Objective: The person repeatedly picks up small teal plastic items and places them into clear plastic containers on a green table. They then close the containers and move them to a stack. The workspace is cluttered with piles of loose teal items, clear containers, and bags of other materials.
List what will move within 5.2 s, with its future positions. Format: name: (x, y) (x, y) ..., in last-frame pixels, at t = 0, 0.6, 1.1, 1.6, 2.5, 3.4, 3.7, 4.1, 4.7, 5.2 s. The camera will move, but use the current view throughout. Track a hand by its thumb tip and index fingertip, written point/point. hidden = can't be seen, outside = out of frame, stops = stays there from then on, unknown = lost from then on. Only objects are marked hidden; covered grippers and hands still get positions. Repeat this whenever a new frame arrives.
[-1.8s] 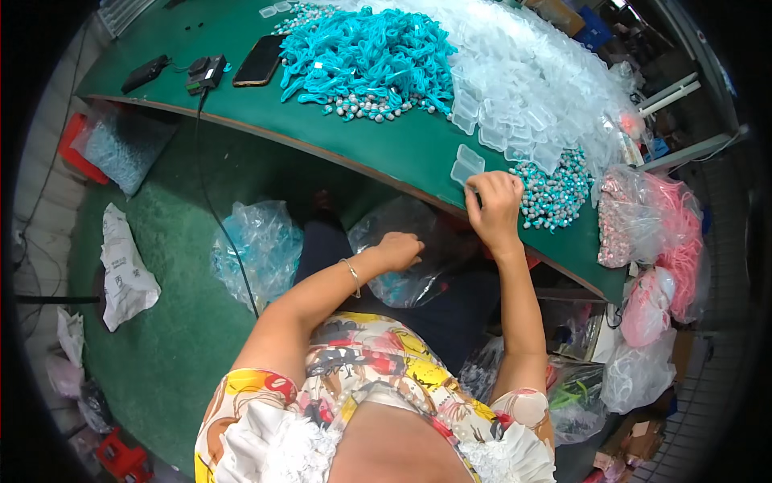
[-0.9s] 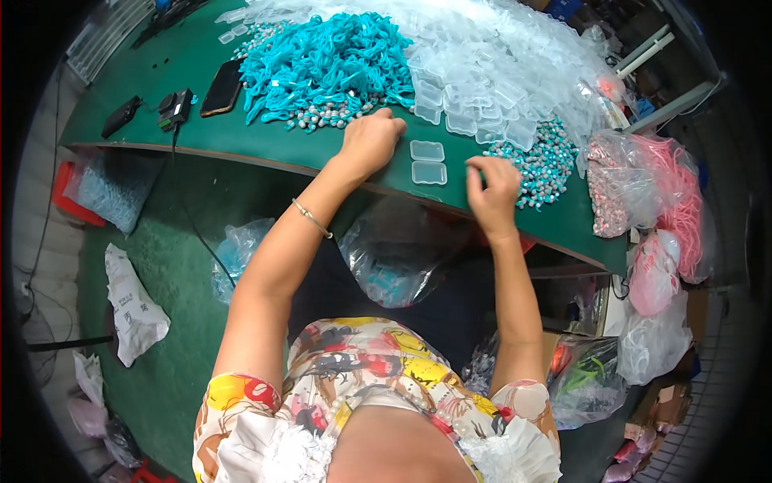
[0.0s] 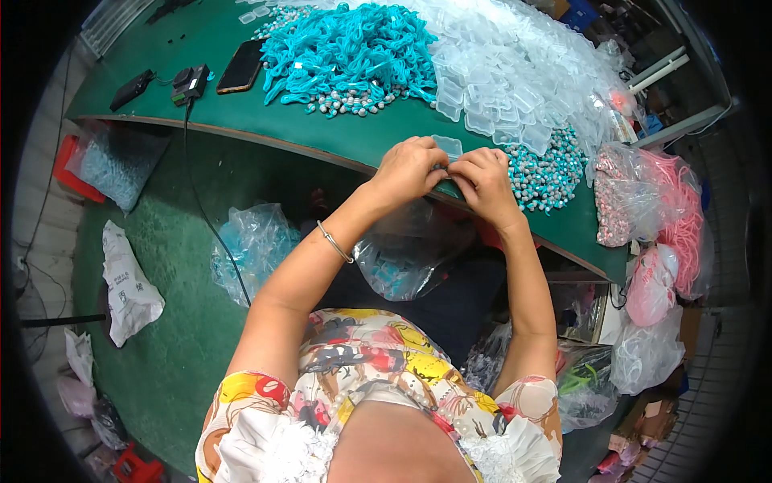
clear hinged plastic container: (446, 157) (449, 161) (447, 158) (446, 159) (452, 167) (443, 240) hidden hidden hidden hidden
clear hinged plastic container: hidden hidden hidden (449, 100) (449, 100) (455, 106) (465, 126) (443, 158) stops
bundled teal cord: hidden (426, 97) (425, 94) (453, 163) (445, 169) (444, 240) hidden hidden hidden hidden
left hand: (440, 175)/(444, 164) (438, 181)/(442, 152) (439, 179)/(441, 150) (438, 178)/(439, 151) (443, 179)/(447, 144) (438, 243)/(432, 233) (432, 191)/(430, 184) (427, 104)/(426, 99) (443, 113)/(442, 104) (425, 118)/(429, 115)
right hand: (455, 175)/(454, 171) (438, 113)/(438, 103) (442, 102)/(447, 97) (467, 169)/(470, 160) (459, 165)/(463, 148) (453, 119)/(454, 114) (466, 138)/(468, 134) (474, 172)/(477, 164) (503, 169)/(503, 167) (477, 171)/(477, 165)

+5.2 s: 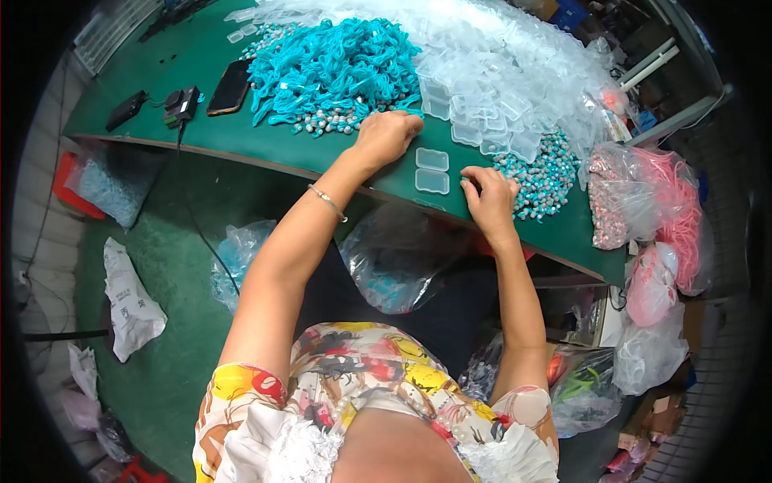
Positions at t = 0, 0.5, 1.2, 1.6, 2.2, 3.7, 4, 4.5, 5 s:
bundled teal cord: (408, 110) (408, 110) (408, 110) (408, 110) (408, 110) (408, 110) (408, 110) (408, 108) (449, 157)
left hand: (411, 131)/(415, 128) (419, 181)/(427, 178) (424, 162)/(430, 157) (423, 148)/(427, 142) (451, 142)/(455, 140) (456, 137)/(465, 139) (400, 147)/(403, 141) (389, 153)/(388, 145) (425, 191)/(428, 159)
right hand: (466, 182)/(465, 175) (439, 181)/(441, 173) (472, 164)/(478, 142) (563, 267)/(625, 186) (540, 403)/(662, 337) (514, 173)/(457, 126) (455, 137)/(451, 125) (423, 115)/(421, 113) (459, 167)/(461, 156)

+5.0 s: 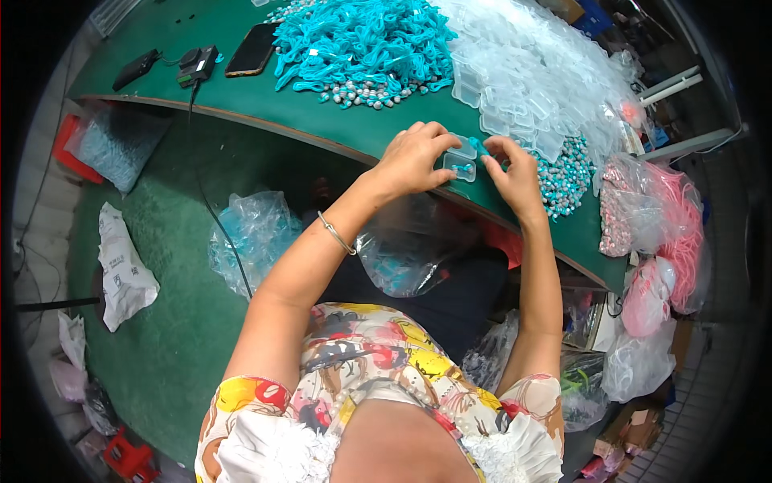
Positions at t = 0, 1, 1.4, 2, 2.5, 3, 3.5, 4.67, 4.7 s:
clear hinged plastic container: (460, 158) (475, 164) (476, 165) (473, 164) (465, 158) (467, 161) (467, 168) hidden hidden
bundled teal cord: (478, 146) (480, 150) (479, 151) (474, 152) (460, 166) (466, 171) (465, 170) hidden hidden
left hand: (449, 176)/(456, 145) (467, 167)/(465, 162) (465, 168)/(464, 163) (467, 188)/(466, 172) (448, 180)/(458, 150) (452, 178)/(456, 157) (455, 176)/(461, 147) (420, 105)/(421, 102) (415, 94)/(417, 93)
right hand: (484, 157)/(487, 146) (488, 162)/(493, 154) (485, 162)/(489, 156) (482, 162)/(486, 155) (471, 167)/(473, 162) (474, 155)/(478, 142) (473, 177)/(482, 161) (494, 140)/(499, 135) (489, 146)/(494, 139)

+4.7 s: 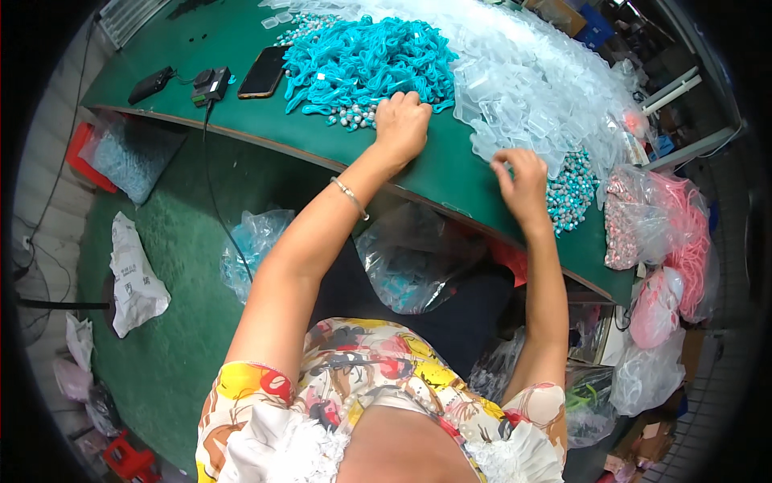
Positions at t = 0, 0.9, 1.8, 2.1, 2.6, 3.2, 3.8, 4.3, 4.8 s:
clear hinged plastic container: (487, 146) (459, 180) stops
bundled teal cord: hidden hidden (440, 107) (438, 102) (474, 166) (458, 193) (462, 196) (462, 184) (461, 189)
left hand: (422, 116)/(423, 115) (429, 152)/(431, 144) (455, 203)/(454, 176) stops
right hand: (493, 165)/(498, 159) (498, 192)/(499, 187) (455, 118)/(451, 115) (446, 108)/(447, 109) (480, 178)/(481, 170) (471, 194)/(471, 187) (477, 188)/(477, 172) (473, 190)/(476, 181) (476, 170)/(477, 160)

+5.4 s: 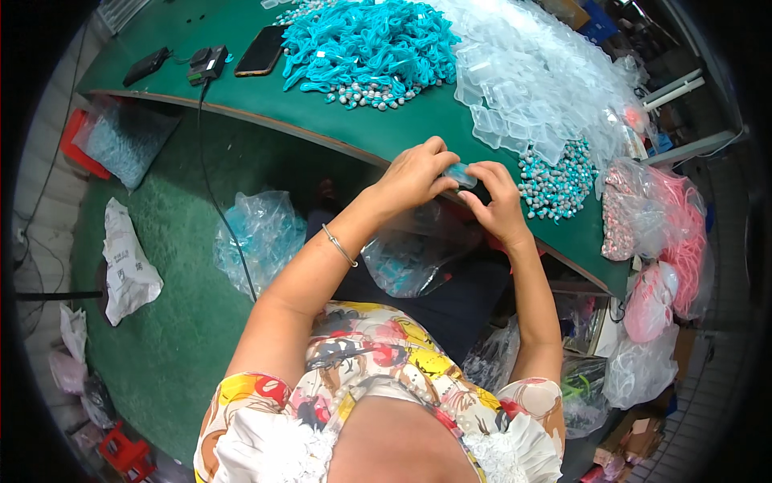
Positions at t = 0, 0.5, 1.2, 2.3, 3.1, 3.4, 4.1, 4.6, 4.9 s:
clear hinged plastic container: (486, 127) (486, 127) (486, 127) (486, 127) (450, 158) stops
left hand: (452, 183)/(456, 157) (454, 180)/(449, 171) (387, 118)/(383, 107) (401, 131)/(402, 122) (442, 172)/(440, 162) (443, 185)/(445, 157) stops
right hand: (467, 188)/(472, 171) (465, 168)/(462, 164) (522, 115)/(521, 102) (517, 191)/(517, 185) (454, 175)/(458, 171) (455, 119)/(457, 117) (472, 164)/(468, 158) (472, 162)/(467, 154) (463, 156)/(464, 143)

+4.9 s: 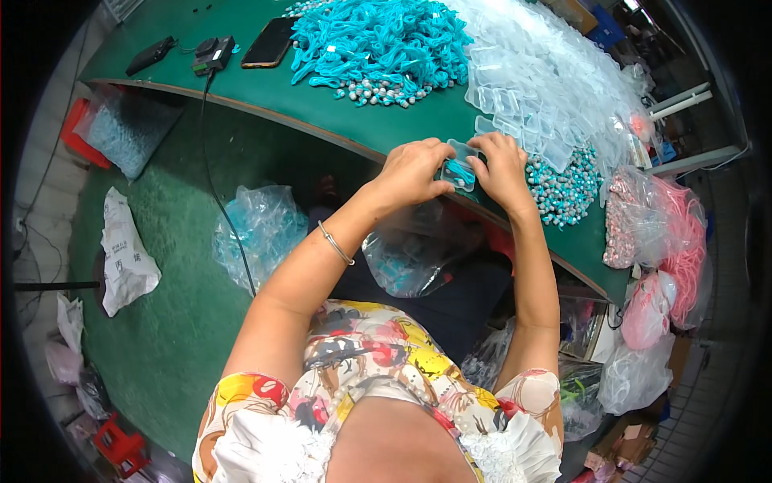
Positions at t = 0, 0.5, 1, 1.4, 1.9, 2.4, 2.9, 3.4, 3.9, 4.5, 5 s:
clear hinged plastic container: (460, 167) (460, 175) (457, 199) hidden hidden hidden hidden hidden hidden hidden hidden
clear hinged plastic container: (485, 129) (485, 129) (485, 129) (475, 148) (470, 154) (468, 154) (468, 154) (468, 153) (467, 156) (465, 157) (461, 155)
bundled teal cord: (460, 173) (460, 176) (457, 199) hidden hidden hidden hidden hidden hidden hidden hidden
bundled teal cord: hidden hidden hidden hidden hidden hidden hidden hidden hidden (452, 86) (461, 159)
left hand: (446, 188)/(451, 156) (451, 182)/(456, 156) (451, 203)/(443, 196) (433, 172)/(431, 161) (401, 101)/(400, 101) (408, 119)/(414, 115) (439, 146)/(439, 136) (459, 164)/(461, 159) (459, 177)/(462, 149) (457, 179)/(457, 152) (452, 178)/(453, 149)
right hand: (471, 159)/(472, 146) (467, 184)/(471, 167) (467, 191)/(466, 176) (473, 168)/(474, 163) (475, 179)/(476, 172) (522, 199)/(525, 192) (512, 192)/(517, 186) (478, 172)/(475, 166) (485, 124)/(478, 118) (457, 91)/(459, 82) (476, 165)/(477, 155)

